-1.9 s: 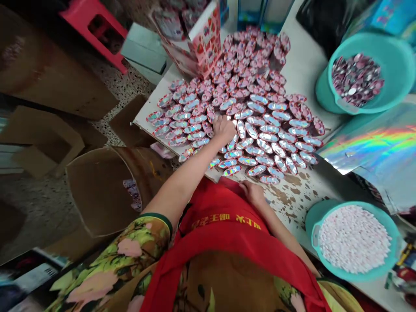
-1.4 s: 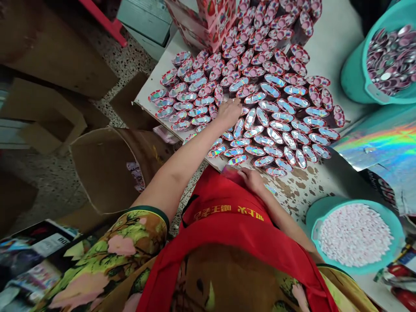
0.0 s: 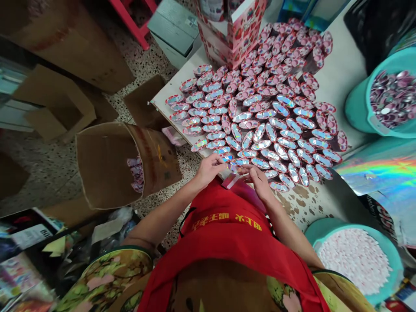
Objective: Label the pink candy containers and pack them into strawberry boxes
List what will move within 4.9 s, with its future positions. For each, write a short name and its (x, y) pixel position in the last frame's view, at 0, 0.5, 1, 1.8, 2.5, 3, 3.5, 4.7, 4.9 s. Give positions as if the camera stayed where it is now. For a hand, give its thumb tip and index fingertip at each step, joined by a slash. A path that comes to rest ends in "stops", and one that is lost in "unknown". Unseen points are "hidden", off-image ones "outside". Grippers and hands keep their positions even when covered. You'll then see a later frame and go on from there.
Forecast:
holographic label strip: (239, 166) (249, 129) (249, 126) stops
holographic label strip: hidden hidden hidden hidden hidden hidden (226, 168) (226, 124) (226, 123)
left hand: (227, 166)/(222, 167) (240, 127)/(241, 131) (238, 125)/(238, 126) (239, 126)/(238, 125) (226, 183)/(234, 177) (223, 186)/(227, 185) (214, 166)/(213, 170) (224, 114)/(226, 118) (223, 116)/(224, 113)
right hand: (247, 169)/(240, 170) (255, 129)/(257, 134) (256, 127)/(261, 128) (257, 121)/(260, 121) (235, 181)/(235, 184) (236, 180)/(237, 185) (237, 178)/(239, 180) (229, 131)/(228, 137) (228, 131)/(231, 138)

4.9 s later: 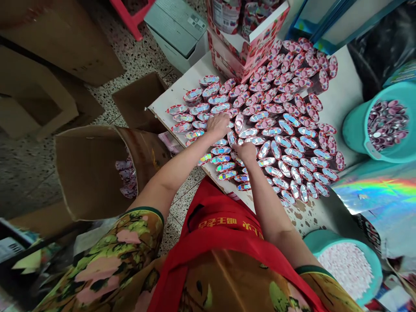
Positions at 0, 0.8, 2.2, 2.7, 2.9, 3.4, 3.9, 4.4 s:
holographic label strip: hidden hidden (244, 172) (256, 128) (255, 114) (251, 112) (259, 118) (259, 118)
left hand: (228, 130)/(229, 126) (242, 123)/(243, 124) (245, 171)/(239, 170) (249, 125)/(249, 126) (246, 113)/(247, 114) (242, 112)/(244, 114) (250, 134)/(249, 133) (246, 202)/(250, 200)
right hand: (233, 146)/(236, 153) (245, 212)/(246, 207) (252, 172)/(251, 175) (266, 125)/(267, 131) (265, 111)/(265, 115) (262, 109)/(263, 109) (268, 140)/(265, 144) (253, 204)/(250, 206)

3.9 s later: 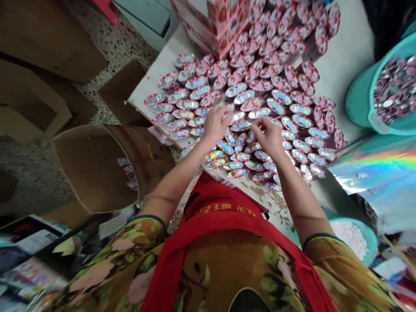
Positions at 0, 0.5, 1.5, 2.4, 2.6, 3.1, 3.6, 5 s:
holographic label strip: hidden hidden (232, 174) (253, 106) (254, 104) (259, 117) (259, 117) hidden
left hand: (232, 119)/(233, 119) (237, 190)/(242, 187) (227, 171)/(223, 171) (243, 108)/(246, 112) (245, 108)/(243, 110) (244, 181)/(242, 184) (236, 196)/(239, 199) (219, 119)/(220, 121)
right hand: (251, 125)/(250, 128) (246, 191)/(243, 193) (237, 182)/(235, 167) (261, 105)/(263, 107) (262, 104)/(265, 104) (247, 190)/(249, 186) (248, 191)/(248, 196) (232, 109)/(236, 109)

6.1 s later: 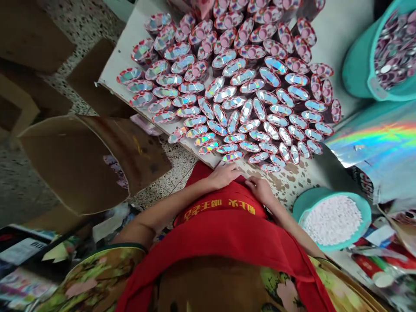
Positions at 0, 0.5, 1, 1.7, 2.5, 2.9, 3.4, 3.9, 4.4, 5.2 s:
holographic label strip: hidden hidden (230, 157) (196, 69) (215, 86) (215, 86) (215, 86) (215, 86) hidden hidden
holographic label strip: hidden hidden hidden hidden hidden hidden hidden (237, 157) (221, 97) (257, 53)
left hand: (236, 176)/(240, 179) (238, 182)/(240, 187) (223, 159)/(216, 160) (184, 77)/(188, 79) (196, 102)/(197, 104) (239, 177)/(244, 176) (243, 182)/(244, 183) (234, 158)/(226, 158) (212, 98)/(210, 101) (243, 49)/(245, 55)
right hand: (246, 183)/(245, 186) (247, 175)/(247, 180) (234, 167)/(231, 164) (204, 66)/(212, 72) (214, 113)/(216, 114) (246, 183)/(246, 187) (250, 177)/(248, 181) (249, 164)/(242, 159) (229, 95)/(237, 105) (265, 53)/(269, 58)

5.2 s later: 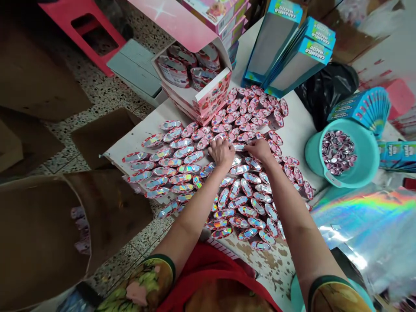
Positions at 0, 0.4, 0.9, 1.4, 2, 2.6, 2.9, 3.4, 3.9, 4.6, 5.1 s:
holographic label strip: hidden hidden hidden hidden (248, 246) (256, 148) (255, 146) stops
holographic label strip: hidden hidden hidden hidden hidden hidden hidden hidden hidden (262, 282) (274, 212)
left hand: (230, 145)/(231, 147) (229, 145)/(226, 136) (232, 259)/(239, 254) (233, 268)/(233, 269) (253, 248)/(241, 240) (249, 143)/(250, 145) (249, 142)/(249, 144) (252, 192)/(251, 192) (241, 269)/(247, 269) (256, 271)/(246, 261) (256, 196)/(255, 199)
right hand: (245, 147)/(249, 151) (250, 155)/(252, 152) (241, 262)/(239, 265) (242, 254)/(239, 257) (254, 257)/(249, 253) (264, 153)/(264, 158) (261, 152)/(262, 154) (258, 216)/(256, 215) (247, 264)/(245, 266) (261, 271)/(252, 256) (272, 208)/(271, 213)

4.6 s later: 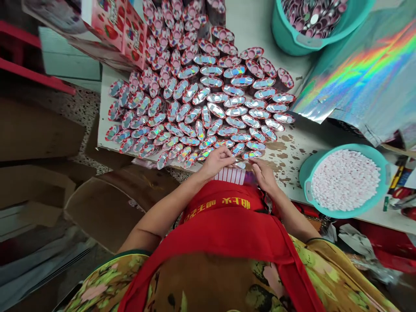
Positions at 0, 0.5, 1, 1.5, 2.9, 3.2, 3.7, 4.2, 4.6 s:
holographic label strip: (242, 162) (231, 100) (229, 50) (229, 53) (229, 53) (229, 53) hidden hidden hidden
holographic label strip: hidden hidden hidden hidden (243, 149) (234, 125) (216, 62) (210, 43) (212, 45)
left hand: (237, 159)/(229, 158) (222, 104)/(222, 108) (216, 56)/(221, 61) (218, 62)/(217, 57) (242, 145)/(232, 143) (230, 122)/(222, 124) (208, 59)/(209, 62) (197, 32)/(203, 39) (198, 38)/(196, 28)
right hand: (251, 163)/(246, 160) (238, 104)/(244, 114) (239, 59)/(241, 62) (245, 62)/(248, 62) (250, 154)/(246, 154) (238, 127)/(241, 136) (224, 58)/(229, 75) (218, 47)/(220, 56) (221, 52)/(227, 53)

